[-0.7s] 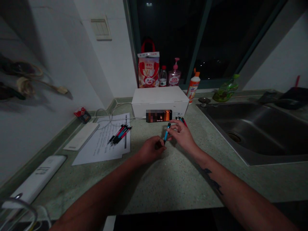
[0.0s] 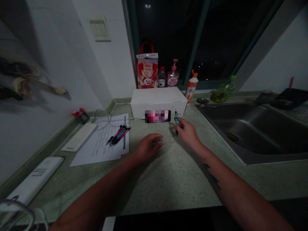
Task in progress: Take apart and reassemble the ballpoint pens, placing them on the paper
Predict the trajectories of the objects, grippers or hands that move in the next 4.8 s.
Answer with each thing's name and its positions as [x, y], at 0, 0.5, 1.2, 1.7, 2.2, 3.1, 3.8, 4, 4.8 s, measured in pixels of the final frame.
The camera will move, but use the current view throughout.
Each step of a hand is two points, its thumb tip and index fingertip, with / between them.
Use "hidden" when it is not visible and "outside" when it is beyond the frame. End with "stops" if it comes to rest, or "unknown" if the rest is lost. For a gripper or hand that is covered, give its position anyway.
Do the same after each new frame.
blue ballpoint pen: [177, 123] [184, 122] stops
red ballpoint pen: [122, 135] [122, 135] [125, 135] [126, 134] [160, 136] [162, 135] [162, 138] [163, 136] [165, 135]
left hand: [161, 143]/[162, 138] [149, 135]/[150, 131] [126, 130]/[126, 131] [129, 132]/[129, 133] [157, 139]/[158, 137] [152, 133]/[153, 133] [154, 136]/[155, 135] stops
right hand: [175, 124]/[174, 120] [186, 123]/[187, 121] [177, 126]/[176, 124] [170, 130]/[168, 129] [162, 134]/[161, 136] [165, 132]/[165, 137] [162, 137]/[162, 141] [162, 138]/[160, 138] [163, 138]/[162, 137]

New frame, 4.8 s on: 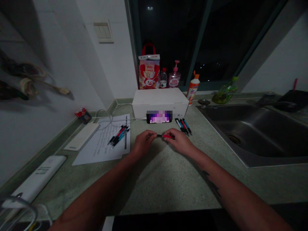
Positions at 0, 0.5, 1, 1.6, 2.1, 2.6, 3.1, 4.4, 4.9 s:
red ballpoint pen: [167, 136] [175, 128] [175, 130] [176, 125] [176, 126] [164, 133] [165, 134] [162, 136] [162, 136]
black pen grip section: [159, 136] [153, 130] [151, 129] [150, 127] [163, 148] [163, 148] [163, 148] [156, 138] [151, 136]
thin pen ink refill: hidden [164, 128] [162, 128] [153, 122] [171, 150] [170, 149] [170, 149] hidden [164, 135]
left hand: [155, 136]/[157, 135] [151, 132]/[151, 131] [148, 130]/[148, 129] [149, 130]/[148, 128] [159, 148]/[162, 147] [163, 139]/[164, 141] [158, 141]/[160, 141] [158, 142]/[160, 141] [151, 138]/[155, 136]
right hand: [164, 139]/[164, 138] [174, 129]/[171, 129] [175, 129]/[173, 130] [176, 127]/[173, 124] [173, 127]/[172, 125] [162, 139]/[159, 138] [162, 136]/[162, 135] [163, 141]/[163, 142] [170, 135]/[168, 136]

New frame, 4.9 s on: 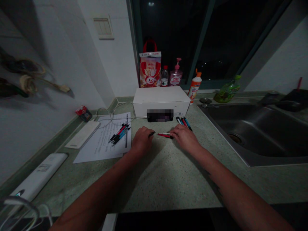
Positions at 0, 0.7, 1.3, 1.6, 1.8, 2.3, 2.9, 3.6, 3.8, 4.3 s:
black pen grip section: [152, 134] [154, 138] [155, 140] [153, 137] [151, 135] [159, 136] stops
thin pen ink refill: [165, 133] [161, 138] [162, 141] stops
left hand: [152, 136]/[155, 134] [156, 139]/[156, 139] [155, 141]/[156, 143] [153, 138]/[154, 139] [152, 136]/[152, 137] [159, 140]/[159, 135] [156, 135]/[158, 135] [157, 134]/[157, 136] [157, 135]/[158, 136] [159, 136]/[159, 136]
right hand: [170, 133]/[168, 134] [167, 139]/[166, 140] [166, 141]/[165, 141] [168, 138]/[168, 140] [168, 139]/[168, 142] [163, 139]/[159, 137] [166, 131]/[166, 136] [164, 135]/[164, 133] [163, 135]/[163, 136] [163, 136]/[162, 136]

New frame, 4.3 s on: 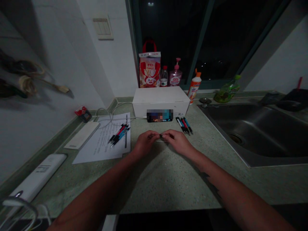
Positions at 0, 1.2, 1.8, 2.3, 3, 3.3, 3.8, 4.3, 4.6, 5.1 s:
black pen grip section: [161, 135] [158, 149] [163, 136] [162, 135] [163, 134] [163, 133] [163, 134] [163, 134] [163, 139] [164, 146]
left hand: [158, 136]/[159, 136] [147, 138]/[150, 138] [156, 134]/[155, 133] [158, 136]/[159, 135] [158, 135]/[158, 134] [158, 135]/[158, 134] [157, 134]/[158, 134] [157, 134]/[158, 134] [158, 141]/[160, 139] [153, 137]/[154, 138]
right hand: [163, 136]/[161, 136] [154, 152]/[156, 149] [164, 138]/[163, 137] [164, 136]/[162, 136] [162, 136]/[162, 134] [163, 135]/[162, 134] [162, 136]/[162, 134] [162, 136]/[162, 135] [164, 135]/[164, 137] [167, 139]/[168, 141]

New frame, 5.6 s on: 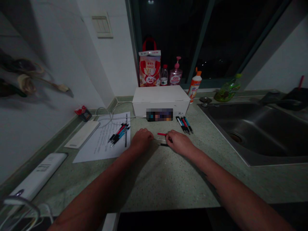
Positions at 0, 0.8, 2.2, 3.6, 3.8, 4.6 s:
red ballpoint pen: [163, 134] [162, 135] [165, 135] [167, 135] [173, 129] [169, 131]
black pen grip section: [164, 145] [164, 145] [164, 145] [164, 145] [164, 145] [153, 129]
thin pen ink refill: [161, 140] [161, 140] [158, 134] [159, 135] [167, 127] [162, 130]
left hand: [152, 137]/[153, 140] [156, 137]/[157, 139] [158, 134]/[158, 132] [155, 134]/[155, 131] [160, 139]/[161, 135] [152, 131]/[155, 129]
right hand: [167, 138]/[167, 141] [166, 136]/[166, 136] [164, 137]/[162, 136] [169, 136]/[168, 136] [172, 132]/[170, 128] [170, 133]/[163, 130]

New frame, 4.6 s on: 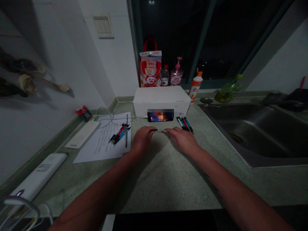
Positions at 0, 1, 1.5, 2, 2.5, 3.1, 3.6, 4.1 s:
red ballpoint pen: [170, 132] [169, 134] [166, 137] [166, 136] [166, 136] [166, 136] [164, 133] [170, 134]
black pen grip section: [154, 130] [156, 133] [159, 137] [160, 135] [160, 135] [160, 135] [159, 133] [167, 143]
left hand: [153, 131]/[156, 130] [154, 133]/[158, 133] [159, 136]/[160, 138] [158, 135]/[157, 134] [158, 134]/[156, 132] [157, 134]/[156, 132] [155, 133]/[155, 133] [166, 148]/[165, 148]
right hand: [171, 134]/[164, 130] [172, 136]/[164, 134] [165, 138]/[163, 138] [165, 137]/[164, 137] [165, 136]/[163, 136] [165, 136]/[164, 136] [166, 134]/[164, 134] [171, 125]/[175, 123]

